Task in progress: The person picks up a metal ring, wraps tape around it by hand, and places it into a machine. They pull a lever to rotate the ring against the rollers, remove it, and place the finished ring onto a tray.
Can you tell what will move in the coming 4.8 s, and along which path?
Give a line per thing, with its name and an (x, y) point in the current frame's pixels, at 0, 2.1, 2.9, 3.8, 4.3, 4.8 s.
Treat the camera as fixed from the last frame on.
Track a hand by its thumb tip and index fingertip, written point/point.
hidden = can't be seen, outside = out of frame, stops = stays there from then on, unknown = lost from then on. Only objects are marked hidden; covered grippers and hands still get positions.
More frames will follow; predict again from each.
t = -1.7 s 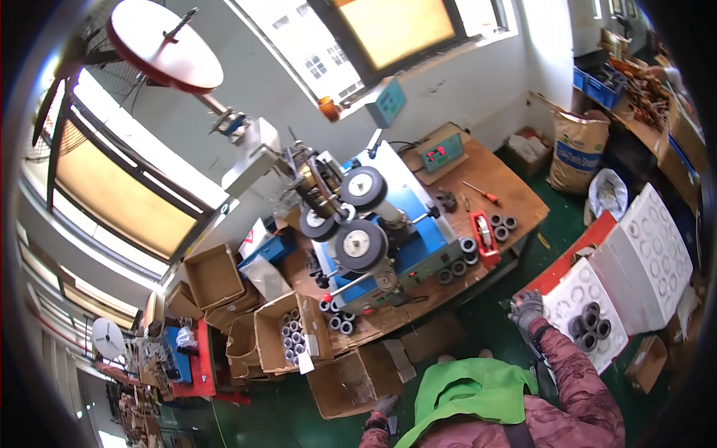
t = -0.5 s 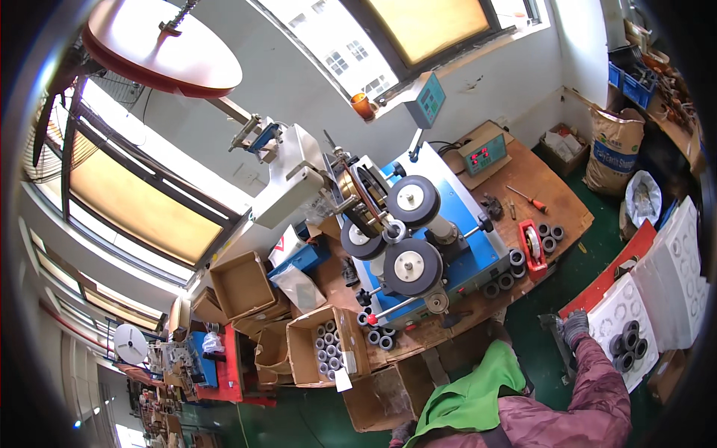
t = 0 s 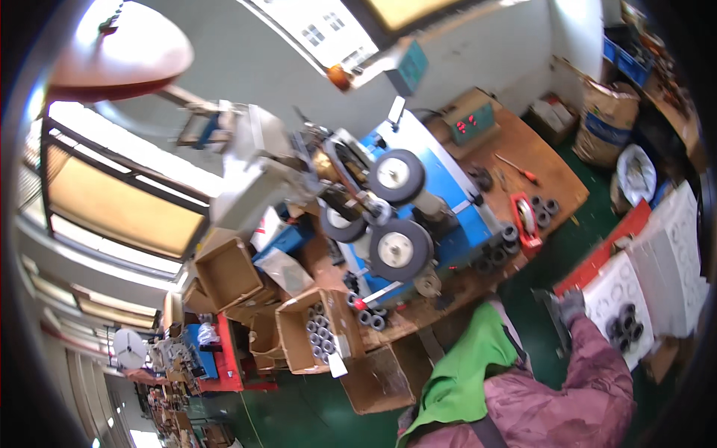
left hand: (418, 409)/(416, 404) (418, 406)/(417, 404) (419, 405)/(418, 403) (441, 413)/(438, 410) (448, 418)/(446, 417) (453, 420)/(452, 418)
right hand: (560, 306)/(562, 302) (555, 299)/(562, 294) (555, 298)/(562, 294) (518, 285)/(519, 274) (490, 291)/(491, 280) (511, 289)/(512, 279)

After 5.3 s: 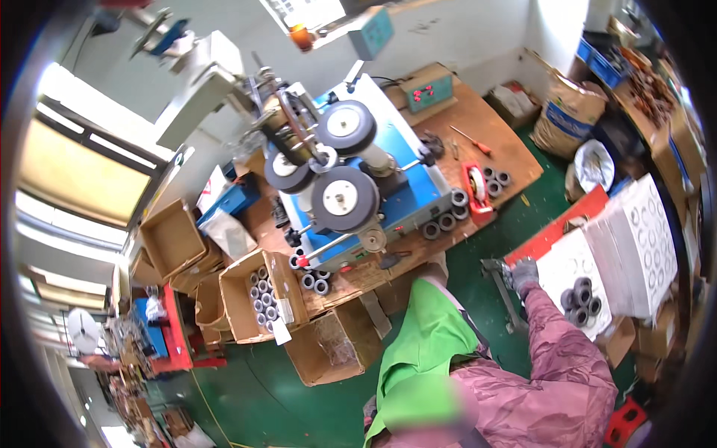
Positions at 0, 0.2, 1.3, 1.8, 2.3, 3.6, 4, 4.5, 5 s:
left hand: (381, 396)/(380, 390) (366, 388)/(367, 382) (362, 371)/(364, 371) (365, 381)/(364, 377) (368, 380)/(368, 377) (359, 379)/(358, 376) (354, 375)/(354, 372) (354, 380)/(355, 379) (358, 378)/(359, 378)

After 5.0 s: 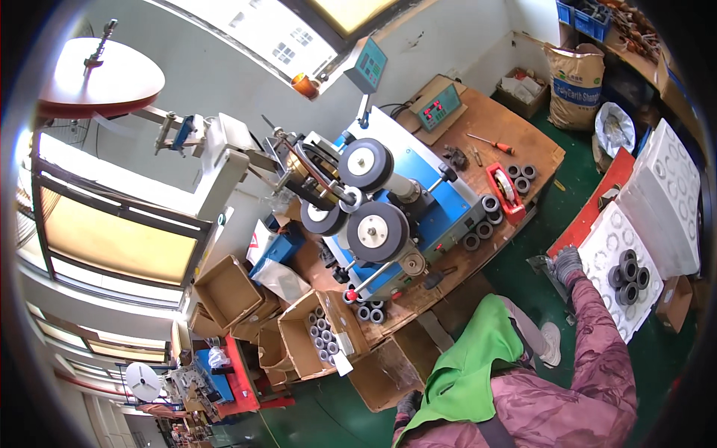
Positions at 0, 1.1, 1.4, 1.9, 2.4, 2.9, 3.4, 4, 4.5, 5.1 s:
left hand: (422, 395)/(424, 394) (429, 386)/(428, 384) (429, 388)/(428, 384) (428, 384)/(431, 383) (427, 382)/(431, 381) (429, 373)/(433, 371) (431, 332)/(435, 329) (434, 289)/(440, 287) (415, 299)/(422, 293) (399, 292)/(412, 285)
right hand: (550, 262)/(559, 261) (548, 262)/(556, 258) (547, 261)/(554, 258) (549, 262)/(557, 259) (550, 263)/(557, 261) (551, 262)/(558, 261) (545, 261)/(551, 256) (524, 280)/(529, 279) (550, 267)/(547, 264) (572, 254)/(573, 260)

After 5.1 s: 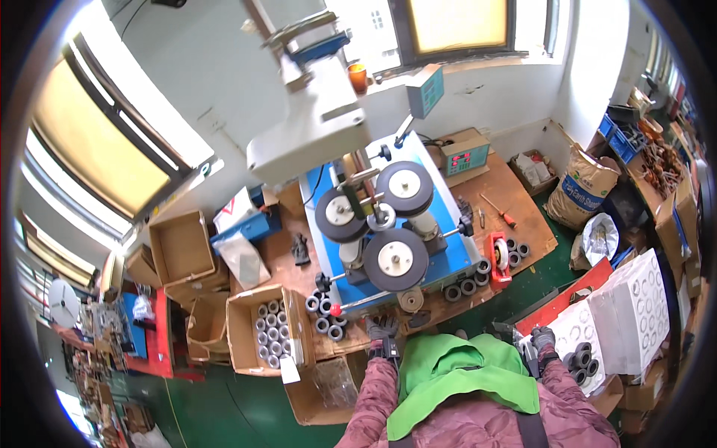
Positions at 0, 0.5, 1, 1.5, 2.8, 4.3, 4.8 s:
white tape-wrapped ring: (381, 216) (381, 216) (381, 216) (381, 216) (381, 216) (394, 242) (462, 332)
red-knobbed roller lever: (362, 301) (362, 301) (362, 301) (362, 301) (373, 309) hidden (404, 345)
left hand: (365, 315)/(377, 312) (360, 312)/(372, 310) (365, 312)/(378, 314) (358, 321)/(372, 319) (370, 325)/(370, 327) (395, 239)/(390, 233) (465, 328)/(471, 327)
right hand: (534, 330)/(533, 335) (533, 329)/(534, 334) (535, 332)/(537, 336) (525, 302)/(525, 308) (396, 226)/(396, 230) (392, 230)/(386, 226) (463, 319)/(467, 318)

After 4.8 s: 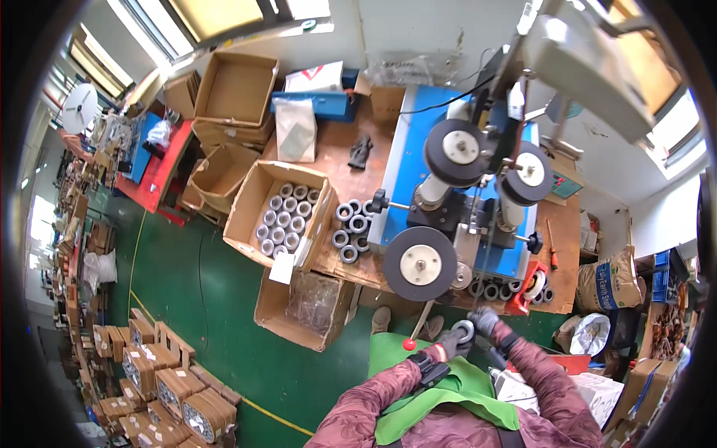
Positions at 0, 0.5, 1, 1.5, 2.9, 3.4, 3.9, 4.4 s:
white tape-wrapped ring: (463, 332) (407, 292) (363, 259) hidden hidden hidden hidden hidden
dark metal ring: hidden hidden outside (512, 419) (487, 190) stops
red-knobbed roller lever: (420, 323) (420, 323) (420, 323) (420, 323) (420, 323) (420, 323) (419, 312) (404, 251)
left hand: (465, 328)/(468, 330) (356, 287)/(358, 280) (357, 264)/(356, 258) (343, 262)/(342, 259) (474, 207)/(479, 207) (454, 194)/(461, 194) (401, 320)/(406, 331) (385, 248)/(389, 237)
right hand: (466, 318)/(469, 319) (473, 369)/(471, 375) (500, 436)/(497, 440) (505, 415)/(513, 413) (472, 204)/(490, 172) (498, 203)/(491, 179) (500, 208)/(496, 179) (496, 204)/(492, 180)

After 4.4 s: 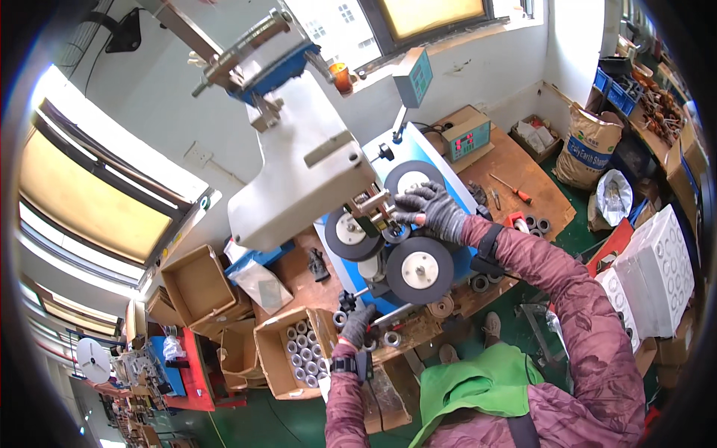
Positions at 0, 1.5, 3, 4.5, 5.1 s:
left hand: (378, 322)/(375, 311) (357, 315)/(349, 307) (395, 253)/(390, 247) (387, 241)/(383, 235) (490, 297)/(483, 285)
right hand: (418, 228)/(397, 217) (331, 131)/(322, 103) (439, 300)/(433, 293) (393, 208)/(390, 207) (389, 202)/(385, 197)

